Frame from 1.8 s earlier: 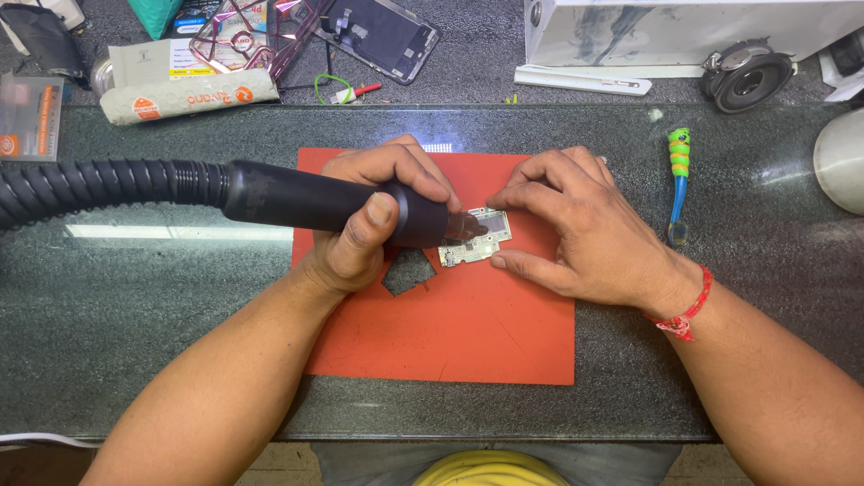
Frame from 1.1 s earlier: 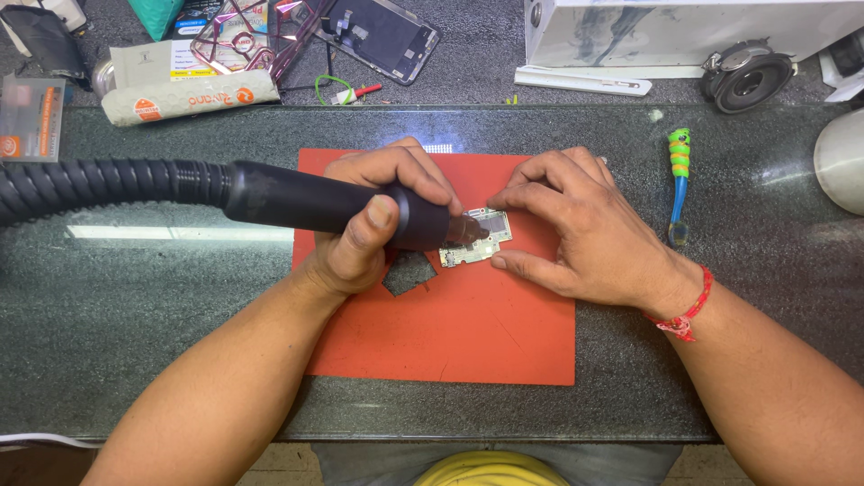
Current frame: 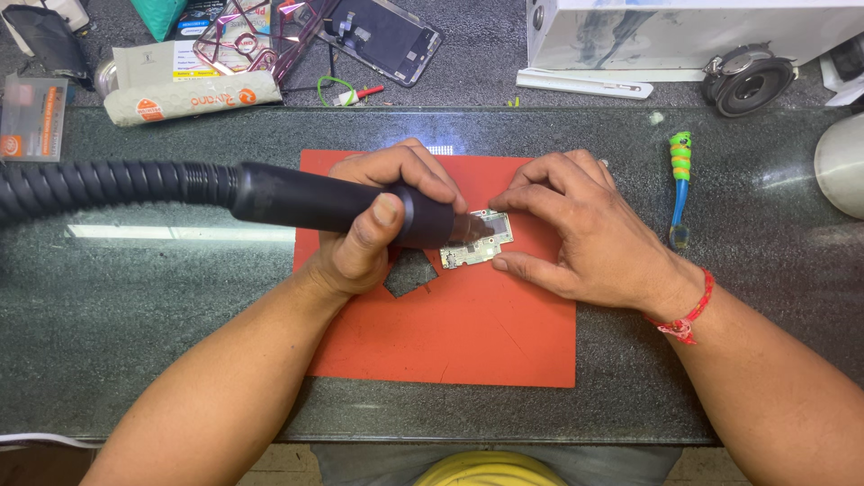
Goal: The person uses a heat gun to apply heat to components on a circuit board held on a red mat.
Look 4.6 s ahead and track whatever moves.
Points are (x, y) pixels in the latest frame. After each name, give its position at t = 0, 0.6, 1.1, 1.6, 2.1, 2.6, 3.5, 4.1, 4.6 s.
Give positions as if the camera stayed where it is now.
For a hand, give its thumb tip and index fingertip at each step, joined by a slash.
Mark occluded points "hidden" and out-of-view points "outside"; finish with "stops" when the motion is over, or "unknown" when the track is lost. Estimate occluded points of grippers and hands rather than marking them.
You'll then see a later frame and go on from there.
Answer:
left hand: (393, 209)/(445, 205) (405, 210)/(453, 199) (406, 220)/(452, 212) (396, 213)/(450, 201) (400, 209)/(449, 190) (401, 227)/(451, 205) (402, 207)/(451, 188) (397, 216)/(453, 207) (394, 210)/(447, 193)
right hand: (503, 268)/(501, 208) (516, 250)/(507, 208) (513, 248)/(507, 204) (520, 248)/(513, 209) (513, 250)/(512, 208) (514, 248)/(510, 208) (514, 250)/(510, 207) (518, 252)/(511, 207) (520, 253)/(508, 209)

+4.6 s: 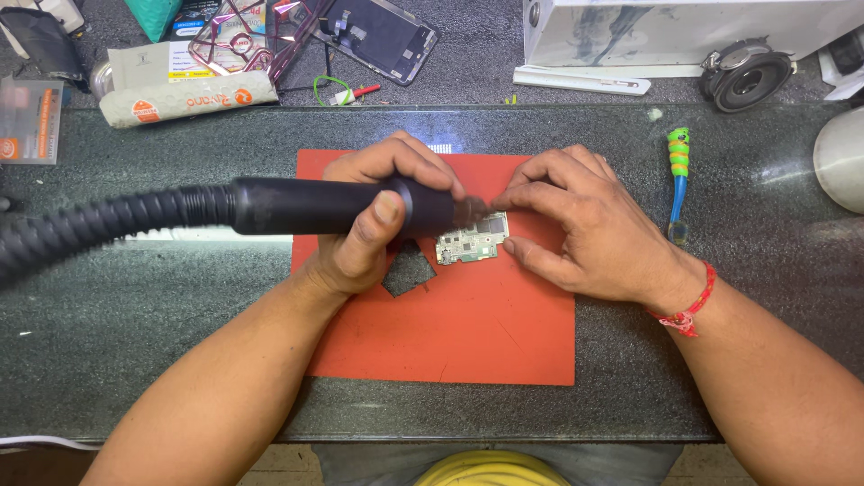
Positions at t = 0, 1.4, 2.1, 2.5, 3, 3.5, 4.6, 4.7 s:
black heat gun with hose: (347, 208) (353, 213) (356, 213) (356, 209) (355, 212) (350, 210) (357, 220) (359, 223)
left hand: (389, 208)/(443, 191) (401, 225)/(449, 214) (405, 225)/(450, 217) (405, 213)/(452, 194) (408, 222)/(450, 211) (391, 213)/(447, 196) (400, 227)/(449, 204) (404, 231)/(452, 203)

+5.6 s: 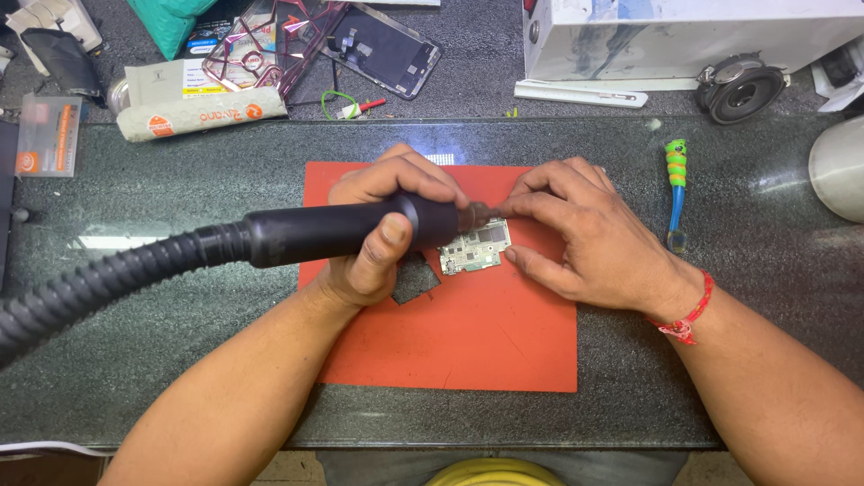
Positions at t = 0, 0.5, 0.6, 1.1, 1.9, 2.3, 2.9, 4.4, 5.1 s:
left hand: (400, 231)/(447, 205) (408, 239)/(455, 211) (405, 229)/(450, 202) (413, 237)/(450, 207) (401, 223)/(449, 202) (410, 238)/(454, 218) (408, 228)/(448, 205) (420, 231)/(455, 210) (423, 233)/(456, 208)

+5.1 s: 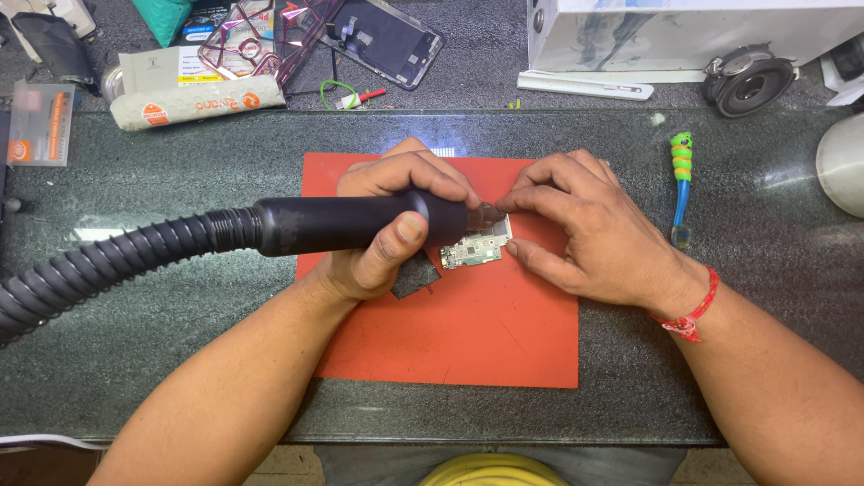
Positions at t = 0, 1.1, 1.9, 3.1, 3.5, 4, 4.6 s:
left hand: (423, 227)/(457, 202) (420, 230)/(457, 205) (422, 239)/(457, 217) (401, 238)/(448, 215) (414, 241)/(449, 217) (402, 230)/(448, 205) (401, 238)/(449, 218)

